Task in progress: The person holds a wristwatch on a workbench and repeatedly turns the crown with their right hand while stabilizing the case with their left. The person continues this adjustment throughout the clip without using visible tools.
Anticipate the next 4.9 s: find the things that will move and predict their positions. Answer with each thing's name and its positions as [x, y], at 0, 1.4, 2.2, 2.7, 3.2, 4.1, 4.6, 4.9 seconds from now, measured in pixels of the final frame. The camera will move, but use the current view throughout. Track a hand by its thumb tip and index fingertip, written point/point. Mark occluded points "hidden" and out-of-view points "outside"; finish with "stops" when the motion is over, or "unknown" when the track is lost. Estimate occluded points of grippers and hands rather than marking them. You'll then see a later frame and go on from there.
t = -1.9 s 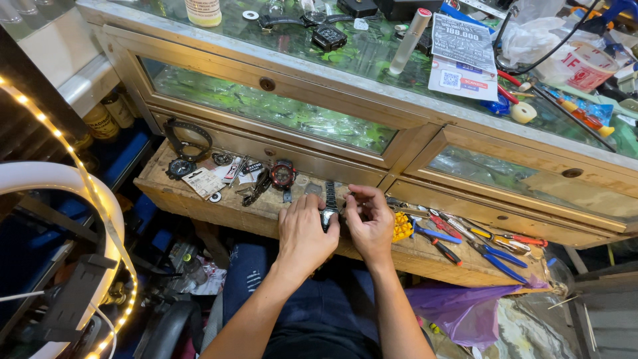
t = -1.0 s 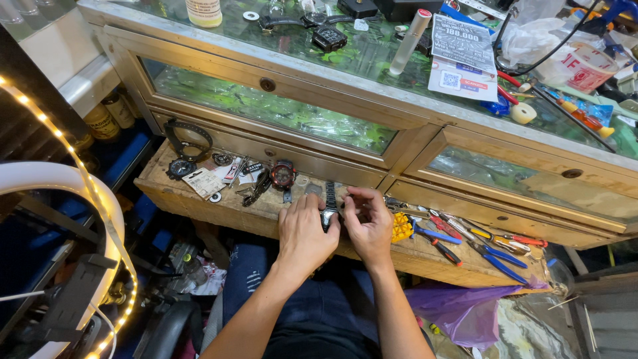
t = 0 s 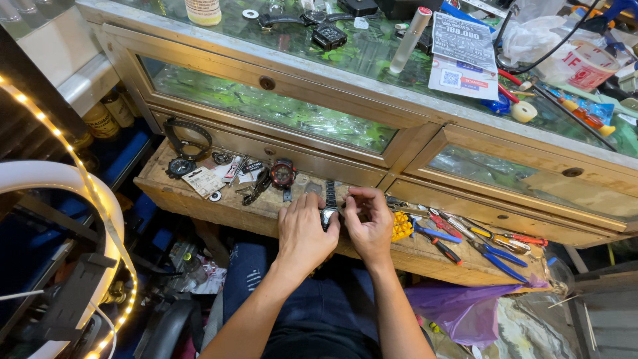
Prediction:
left hand: [337, 217]/[322, 208] [342, 229]/[326, 205] stops

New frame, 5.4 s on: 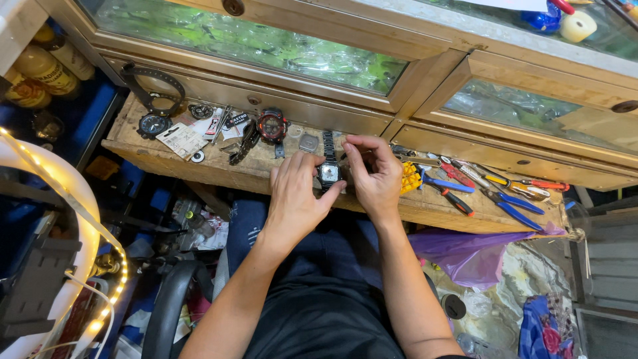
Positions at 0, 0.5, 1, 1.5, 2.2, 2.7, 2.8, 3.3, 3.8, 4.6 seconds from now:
right hand: [347, 145]/[349, 139] [342, 150]/[346, 144] [346, 148]/[340, 135] [348, 147]/[346, 129] [350, 148]/[347, 137] [348, 150]/[344, 142] [348, 151]/[344, 143] [341, 154]/[342, 142] [339, 158]/[336, 146] [339, 159]/[341, 152]

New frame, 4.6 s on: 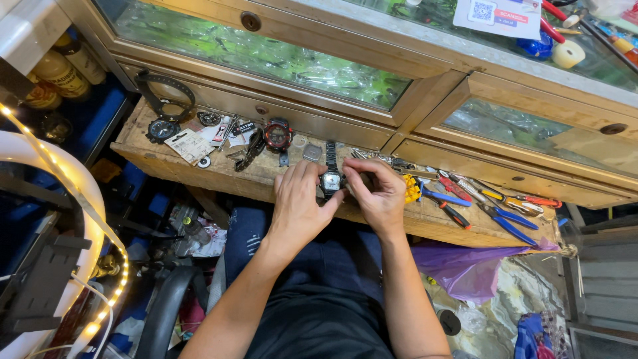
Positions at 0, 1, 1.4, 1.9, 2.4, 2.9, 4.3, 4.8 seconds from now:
right hand: [343, 169]/[345, 162] [350, 166]/[357, 145] [346, 170]/[352, 165] [348, 168]/[353, 152] [343, 165]/[348, 158] [343, 168]/[351, 161] [347, 164]/[345, 153] [342, 166]/[343, 153]

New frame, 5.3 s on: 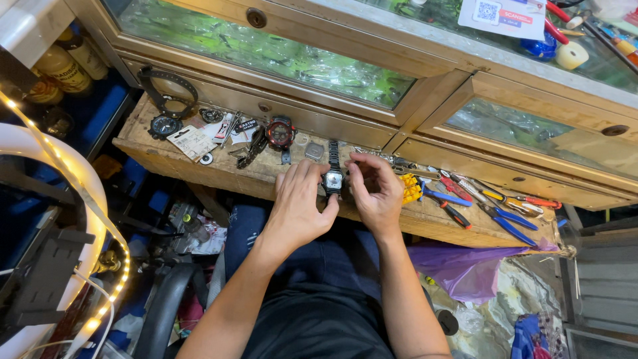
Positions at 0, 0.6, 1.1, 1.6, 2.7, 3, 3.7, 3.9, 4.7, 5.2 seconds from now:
right hand: [349, 165]/[350, 155] [346, 173]/[346, 165] [346, 173]/[344, 163] [342, 174]/[341, 166] [348, 170]/[346, 163] [349, 170]/[347, 162] [347, 172]/[347, 165] [344, 172]/[346, 166] [341, 177]/[349, 172] [346, 172]/[349, 163]

